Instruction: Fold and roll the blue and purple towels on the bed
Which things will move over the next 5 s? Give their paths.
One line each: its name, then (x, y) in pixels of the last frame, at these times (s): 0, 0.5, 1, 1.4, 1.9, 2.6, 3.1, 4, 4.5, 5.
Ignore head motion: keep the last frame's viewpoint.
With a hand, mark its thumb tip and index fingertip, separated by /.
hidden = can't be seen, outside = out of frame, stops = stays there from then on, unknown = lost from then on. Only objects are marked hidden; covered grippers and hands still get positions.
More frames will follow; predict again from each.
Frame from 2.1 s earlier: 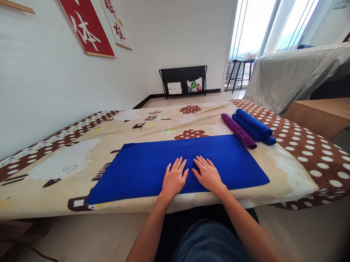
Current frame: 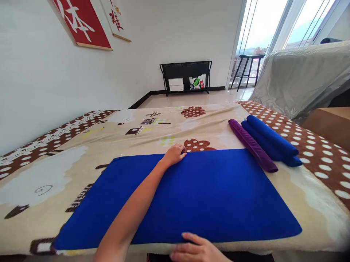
blue towel: (183, 193) (183, 193) (183, 193) (179, 217) hidden hidden hidden hidden (190, 213) hidden
left hand: (186, 154)/(186, 154) (185, 154)/(181, 154) (184, 148)/(180, 149) (161, 120)/(158, 124) (78, 76)/(73, 74) (51, 71)/(52, 75) (59, 101)/(61, 90) (74, 108)/(71, 102) unknown

